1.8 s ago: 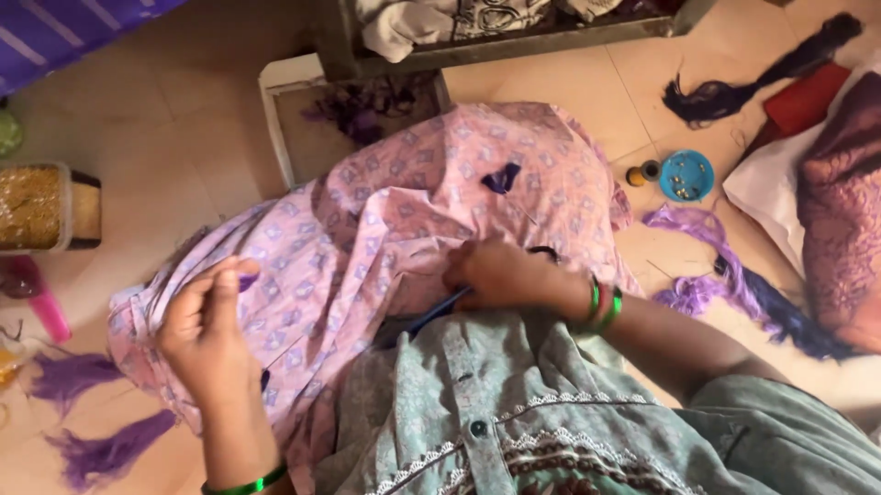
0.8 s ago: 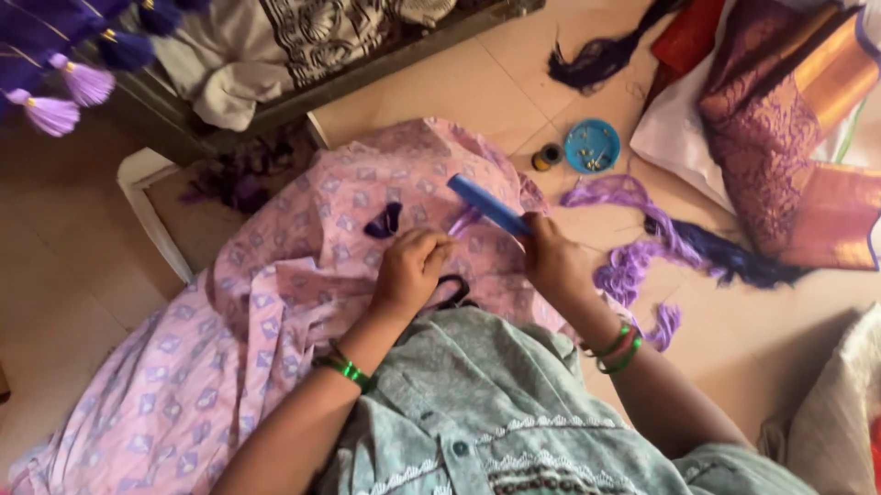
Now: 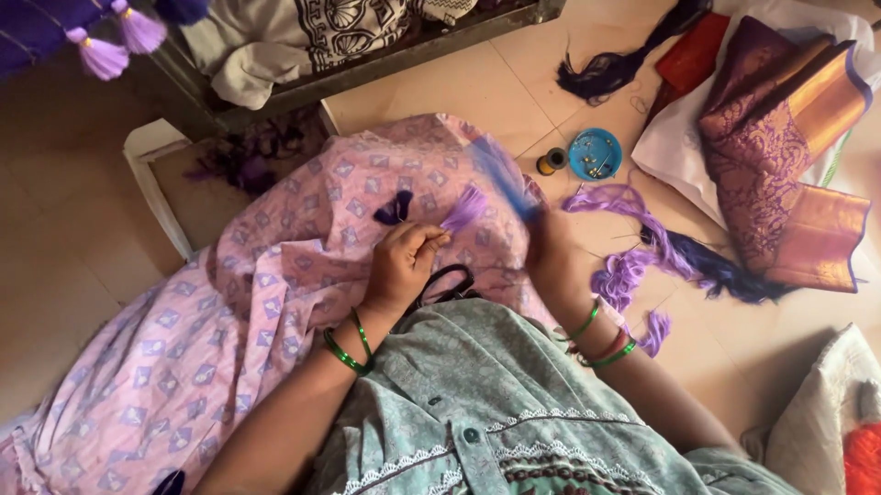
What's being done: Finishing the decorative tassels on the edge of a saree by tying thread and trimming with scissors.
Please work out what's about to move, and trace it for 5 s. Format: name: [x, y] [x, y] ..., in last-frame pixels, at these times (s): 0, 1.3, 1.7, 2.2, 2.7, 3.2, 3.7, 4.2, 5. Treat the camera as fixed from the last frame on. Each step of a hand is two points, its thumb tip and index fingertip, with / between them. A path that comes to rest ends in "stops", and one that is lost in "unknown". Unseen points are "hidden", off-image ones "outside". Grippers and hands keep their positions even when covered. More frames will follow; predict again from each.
blue plastic comb: [512, 190] [496, 197] [446, 295] [261, 441] stops
lavender thread bundle: [464, 212] [446, 217] [401, 232] [314, 261] [234, 254] [189, 289] [180, 294] [171, 287] [216, 281]
left hand: [444, 236]/[440, 233] [420, 236]/[414, 237] [372, 266]/[364, 257] [328, 293]/[320, 294] [140, 191]/[181, 196] [142, 253]/[166, 223] [147, 250]/[155, 225] [144, 250]/[147, 230] [169, 202]/[206, 198]
right hand: [535, 228]/[538, 222] [529, 234]/[530, 212] [479, 274]/[459, 248] [307, 243]/[279, 239] [277, 179]/[265, 176] [238, 196]/[239, 208] [239, 199]/[237, 195] [220, 207]/[215, 201] [124, 220]/[101, 212]

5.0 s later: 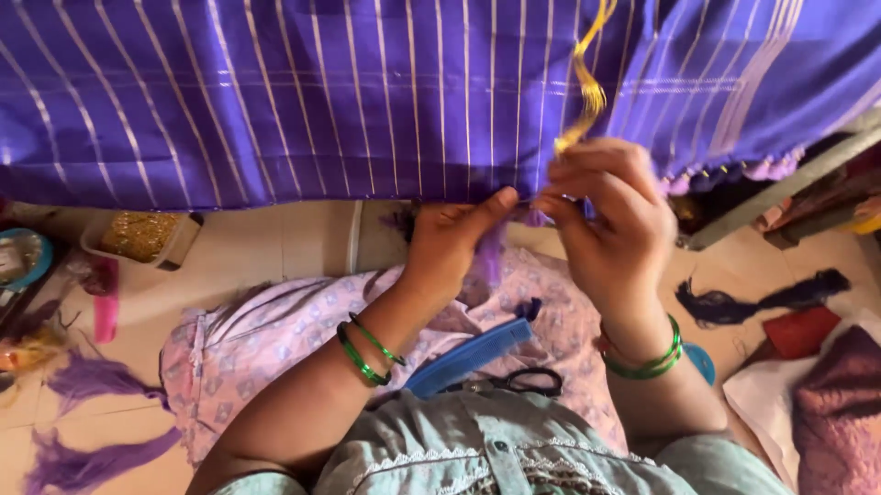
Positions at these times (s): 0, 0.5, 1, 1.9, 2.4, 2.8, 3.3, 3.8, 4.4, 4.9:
blue plastic comb: [471, 357] [471, 357] [471, 357] [471, 357] [471, 357] [475, 354] [579, 231] [598, 197] [458, 367] [458, 367]
lavender thread bundle: [490, 250] [500, 222] [527, 184] [494, 212] [481, 202] [487, 201] [487, 193] [491, 210] [496, 203] [507, 197]
thin metal needle: [530, 203] [572, 165] [612, 148] hidden hidden [475, 248] [475, 248] [475, 248] hidden hidden
left hand: [506, 198]/[516, 205] [502, 183]/[522, 181] [502, 187]/[522, 201] [487, 214]/[489, 210] [493, 168]/[464, 194] [510, 162]/[510, 177] [500, 159]/[502, 177] [504, 161]/[507, 181] [497, 187]/[508, 203] [496, 179]/[505, 199]
right hand: [539, 194]/[554, 187] [582, 155]/[589, 155] [652, 133]/[668, 131] [512, 166]/[503, 173] [515, 243]/[517, 229] [467, 357]/[446, 344] [535, 229]/[516, 217] [559, 207]/[529, 186] [530, 292]/[522, 269] [518, 194]/[510, 200]

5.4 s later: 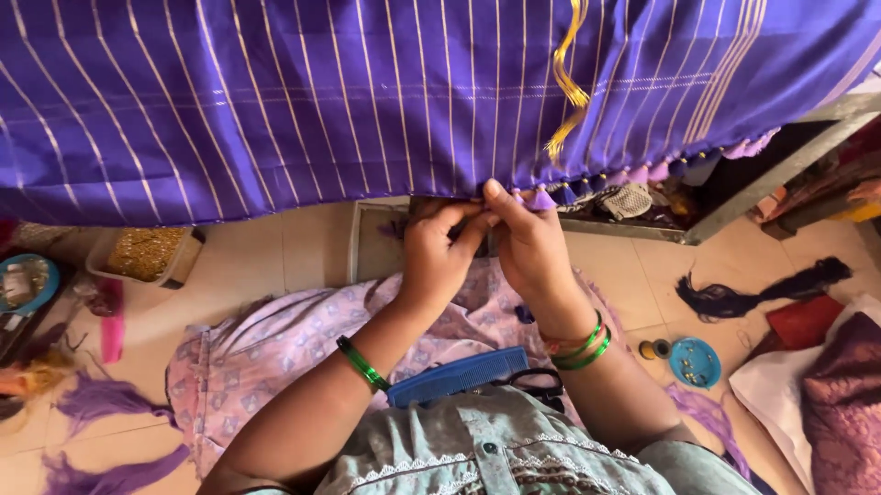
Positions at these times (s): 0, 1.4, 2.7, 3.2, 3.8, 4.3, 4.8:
lavender thread bundle: hidden hidden [491, 220] [488, 232] [474, 225] [474, 236] hidden
single gold thread strand: hidden hidden hidden [485, 257] [523, 261] [523, 205] hidden
left hand: [493, 214]/[482, 203] [492, 202]/[494, 201] [484, 199]/[494, 202] [477, 206]/[484, 215] [486, 199]/[484, 215] [493, 211]/[482, 223] [477, 201]/[485, 199]
right hand: [499, 188]/[497, 189] outside outside [490, 275]/[472, 213] [571, 277]/[559, 241] [555, 206]/[555, 184] [458, 194]/[438, 182]

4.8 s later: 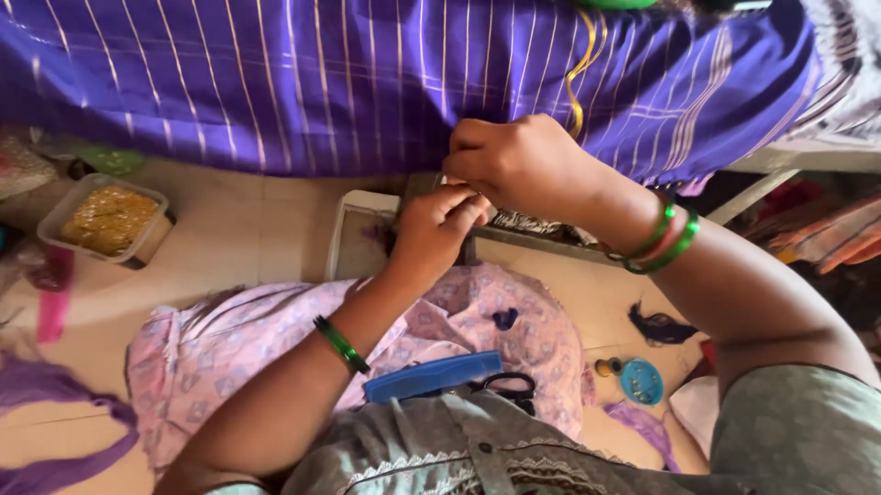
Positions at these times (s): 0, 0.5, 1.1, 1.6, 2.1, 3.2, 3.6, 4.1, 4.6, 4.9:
lavender thread bundle: hidden hidden [481, 201] [462, 216] hidden hidden [486, 220] [482, 214] [484, 199] [485, 190]
left hand: [481, 201]/[487, 201] [486, 190]/[480, 191] [484, 201]/[478, 198] [472, 191]/[476, 194] [466, 190]/[467, 182] [488, 202]/[476, 201] [484, 207]/[473, 202] [468, 188]/[465, 190] [488, 209]/[486, 197] [479, 197]/[479, 193]
right hand: [470, 189]/[455, 175] [471, 140]/[467, 114] [490, 176]/[470, 174] [482, 193]/[486, 173] [473, 161]/[466, 158] [493, 189]/[490, 190] [493, 189]/[491, 191] [489, 191]/[489, 190] [517, 215]/[507, 207] [532, 186]/[515, 152]

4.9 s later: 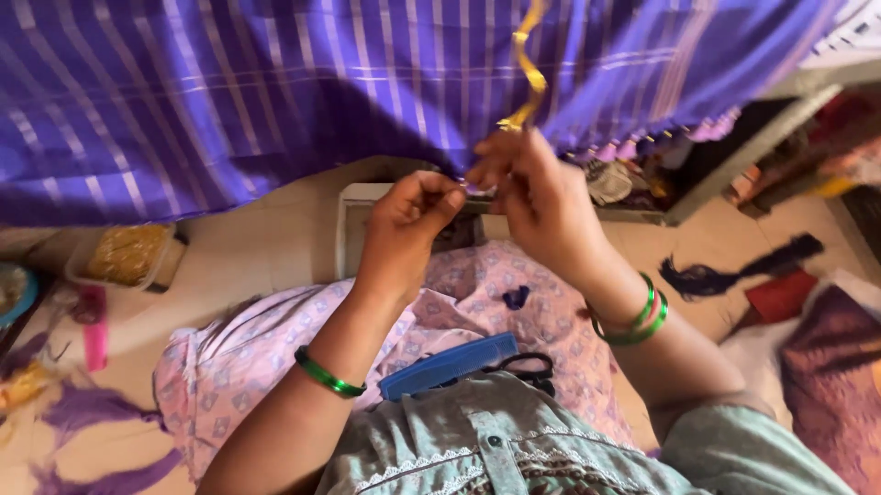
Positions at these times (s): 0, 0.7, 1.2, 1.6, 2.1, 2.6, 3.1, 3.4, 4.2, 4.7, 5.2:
lavender thread bundle: [465, 187] [475, 215] [464, 216] [472, 196] [474, 204] [475, 211] [476, 218] [485, 199] [483, 218] [480, 225] [480, 225]
single gold thread strand: hidden hidden [453, 175] hidden hidden hidden [474, 216] [475, 210] [480, 194] [476, 198] hidden
left hand: [459, 196]/[460, 192] [458, 204]/[458, 201] [450, 201]/[448, 200] [444, 206]/[445, 202] [476, 227]/[472, 215] [458, 210]/[456, 208] [459, 216]/[461, 215] [474, 221]/[464, 219] [462, 192]/[473, 173] [457, 187]/[449, 192] [468, 205]/[470, 199]
right hand: [512, 180]/[486, 146] [489, 205]/[484, 189] [472, 198]/[475, 188] [495, 193]/[503, 184] [501, 205]/[489, 199] [485, 207]/[462, 190] [492, 208]/[483, 196] [504, 183]/[504, 182] [506, 206]/[500, 201] [518, 208]/[492, 197] [494, 196]/[486, 185]

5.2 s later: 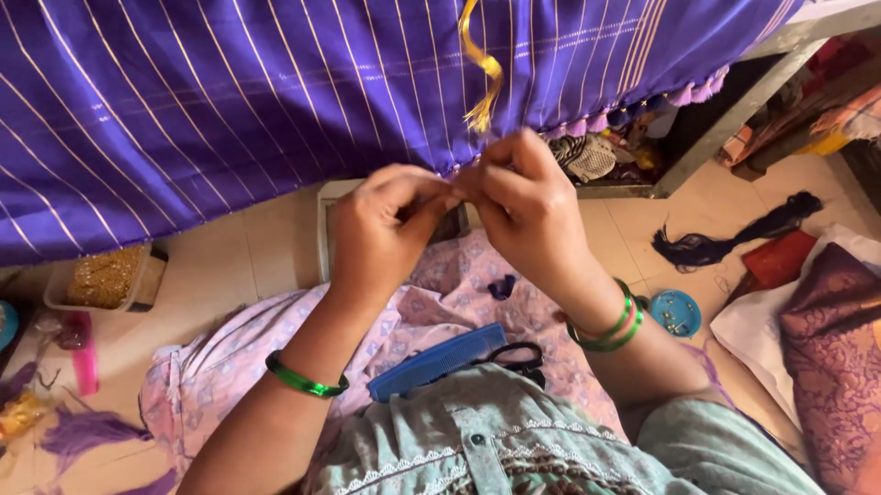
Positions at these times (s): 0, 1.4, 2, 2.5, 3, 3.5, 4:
black-handled scissors: [486, 363] [486, 363] [486, 363] [569, 382] [557, 267] [582, 233] [559, 195]
lavender thread bundle: [460, 214] [460, 214] [444, 194] [447, 177] [453, 174] [441, 149] [442, 178]
single gold thread strand: hidden [459, 195] [434, 186] [436, 179] [439, 172] hidden hidden
left hand: [446, 195]/[447, 188] [427, 181]/[424, 186] [442, 212]/[436, 213] [436, 183]/[429, 192] [425, 184]/[420, 187] [440, 147]/[446, 153] [442, 173]/[453, 172]
right hand: [471, 184]/[460, 173] [495, 187]/[506, 182] [484, 339]/[468, 332] [625, 385]/[602, 370] [606, 314]/[599, 310] [616, 283]/[623, 271] [588, 252]/[619, 213]

